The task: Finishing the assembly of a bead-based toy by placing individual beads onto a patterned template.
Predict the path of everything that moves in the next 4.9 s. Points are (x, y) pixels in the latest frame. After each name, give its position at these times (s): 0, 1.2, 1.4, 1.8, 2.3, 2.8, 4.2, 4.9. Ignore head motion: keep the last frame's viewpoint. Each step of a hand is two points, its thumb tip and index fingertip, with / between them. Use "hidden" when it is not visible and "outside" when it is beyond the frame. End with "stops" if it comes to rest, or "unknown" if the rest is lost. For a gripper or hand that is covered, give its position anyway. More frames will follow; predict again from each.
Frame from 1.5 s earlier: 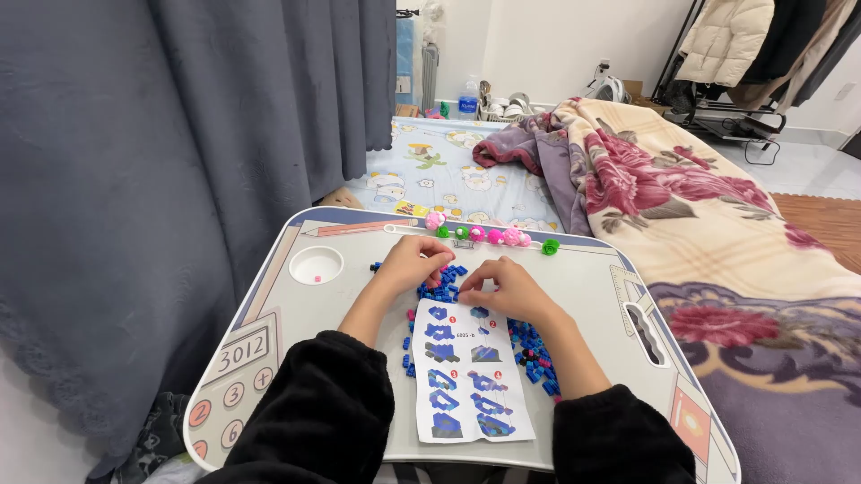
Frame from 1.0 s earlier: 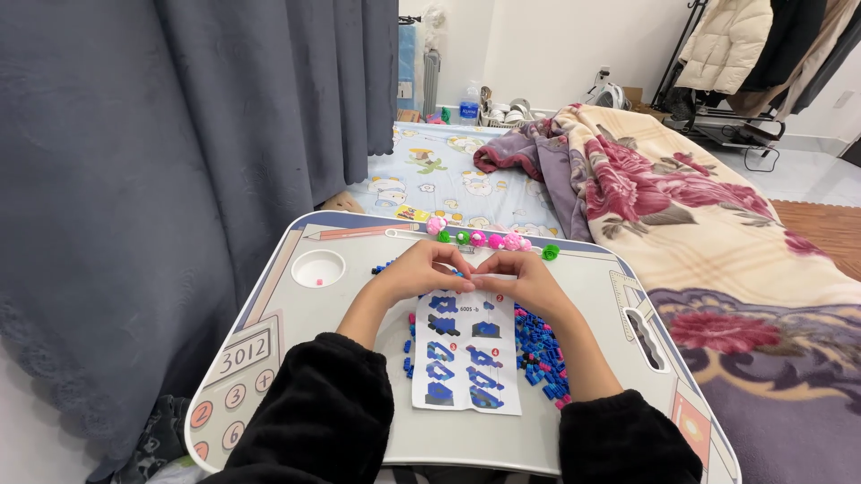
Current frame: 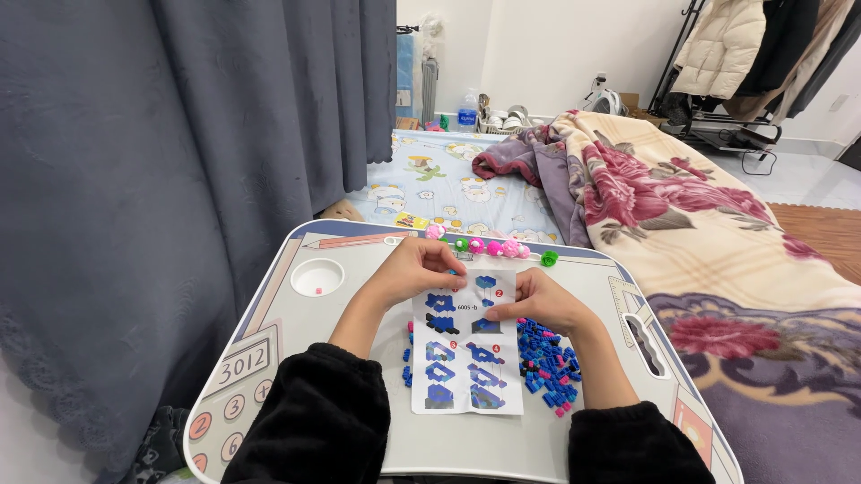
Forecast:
paper instruction sheet: (465, 339) (407, 340) (408, 339) (452, 315) (471, 333) (477, 342) (470, 351) (470, 351)
small blue brick piece: (452, 272) (400, 269) (398, 270) (418, 282) (442, 297) (467, 312) (469, 294) (477, 289)
tiny blue brick: hidden hidden hidden hidden hidden (524, 275) (479, 287) hidden
left hand: (462, 285)/(460, 276) (405, 282)/(408, 274) (406, 283)/(408, 275) (429, 272)/(431, 263) (446, 262)/(453, 248) (464, 322)/(475, 313) (464, 302)/(469, 290) (471, 296)/(466, 283)
right hand: (492, 317)/(509, 314) (472, 318)/(467, 308) (468, 312)/(461, 303) (489, 281)/(487, 276) (493, 269)/(486, 267) (531, 270)/(522, 270) (486, 287)/(480, 287) (487, 284)/(478, 285)

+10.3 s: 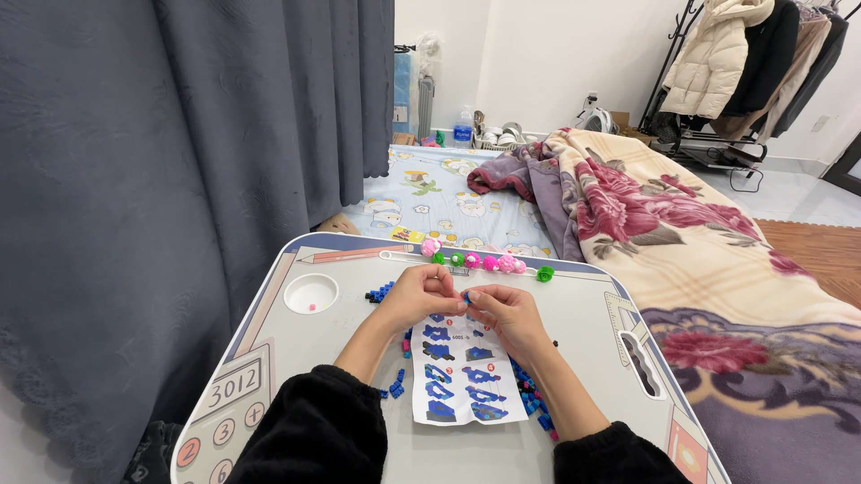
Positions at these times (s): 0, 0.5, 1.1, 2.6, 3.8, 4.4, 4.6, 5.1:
paper instruction sheet: (461, 364) (461, 364) (457, 360) (438, 367) stops
left hand: (461, 305)/(450, 294) (467, 309)/(464, 292) (457, 316)/(460, 309) (463, 292)/(465, 281) (465, 299)/(471, 287) stops
right hand: (476, 293)/(468, 295) (477, 297)/(469, 297) (503, 317)/(502, 310) (482, 291)/(479, 283) (486, 293)/(476, 293) stops

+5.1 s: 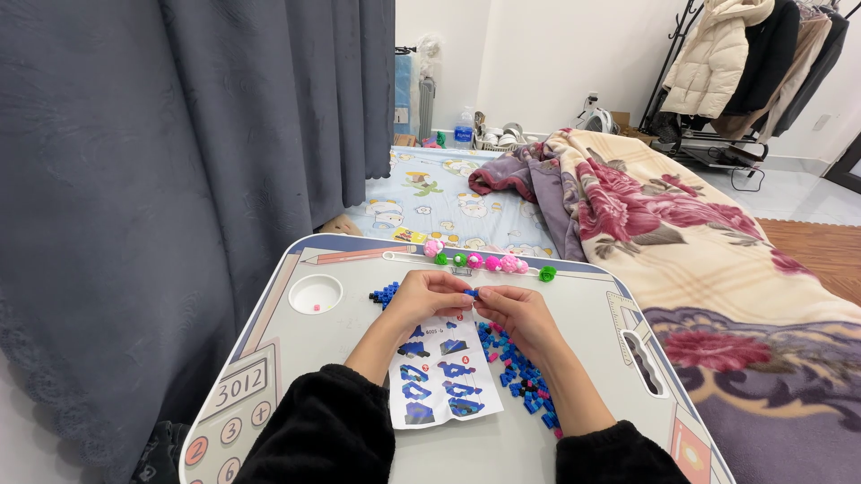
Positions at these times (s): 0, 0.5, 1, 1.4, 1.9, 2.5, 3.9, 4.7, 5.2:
paper instruction sheet: (440, 368) (440, 368) (440, 368) (440, 368) (440, 368) (440, 368) (451, 348) (452, 341) (453, 340)
small blue brick piece: (471, 293) (471, 294) (470, 295) (472, 291) (469, 286) (470, 282) hidden (455, 277) (453, 279)
left hand: (469, 300)/(468, 291) (469, 301)/(469, 292) (468, 302)/(469, 293) (469, 299)/(470, 290) (467, 296)/(464, 287) (471, 288)/(469, 289) (456, 263)/(458, 264) (447, 266)/(446, 274) (447, 267)/(446, 275)

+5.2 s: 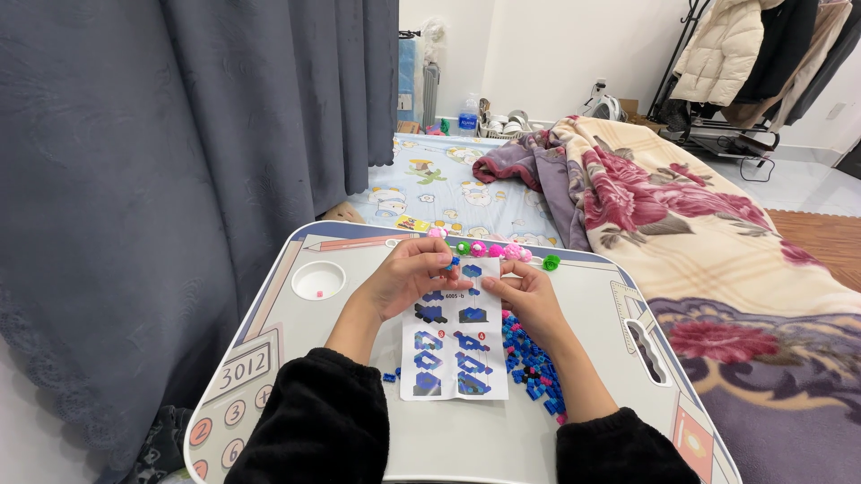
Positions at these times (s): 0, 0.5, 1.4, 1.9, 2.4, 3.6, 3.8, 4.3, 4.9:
partly built blue brick model: (380, 282) (380, 282) (380, 282) (380, 282) (380, 282) (433, 250) (456, 273) (456, 279) (456, 285)
left hand: (447, 254)/(446, 263) (443, 253)/(443, 261) (442, 252)/(444, 260) (447, 254)/(447, 260) (463, 276)/(466, 280) (436, 272)/(429, 229) (460, 296)/(462, 252) (461, 302)/(464, 260) (459, 309)/(469, 265)
right hand: (488, 282)/(489, 277) (488, 282)/(489, 276) (489, 281)/(489, 274) (490, 281)/(489, 275) (466, 295)/(468, 271) (472, 291)/(468, 272) (477, 282)/(473, 265) (472, 289)/(468, 273) (473, 296)/(472, 286)

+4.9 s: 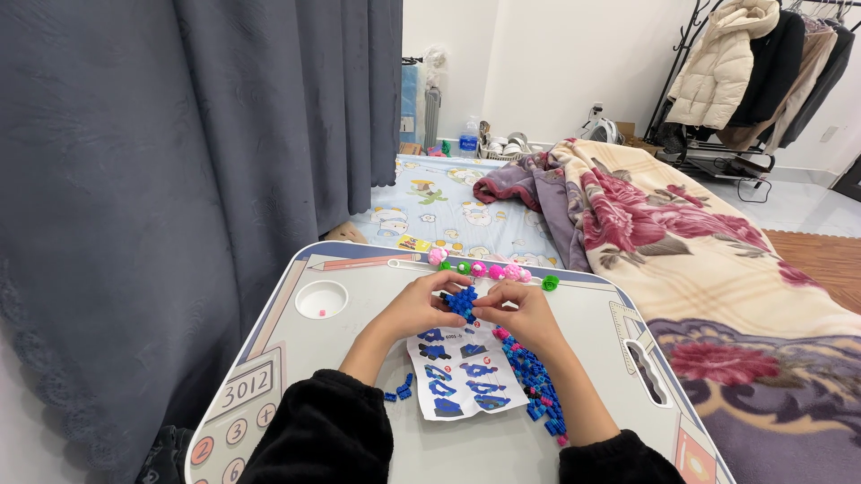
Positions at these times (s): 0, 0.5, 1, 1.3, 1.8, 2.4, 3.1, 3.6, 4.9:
partly built blue brick model: (460, 302) (465, 300) (463, 299) (461, 296) (461, 298) (468, 306) (470, 303) (452, 286) (407, 295)
left hand: (463, 326)/(472, 283) (462, 323)/(469, 281) (464, 323)/(470, 281) (463, 322)/(470, 281) (466, 325)/(469, 285) (470, 298)/(469, 292) (470, 286)/(468, 296) (449, 270)/(451, 271) (407, 288)/(394, 290)
right hand: (477, 314)/(475, 304) (489, 301)/(485, 292) (479, 310)/(478, 300) (478, 313)/(480, 305) (478, 314)/(482, 306) (484, 301)/(471, 299) (492, 284)/(481, 303) (494, 288)/(499, 297) (490, 307)/(496, 319)

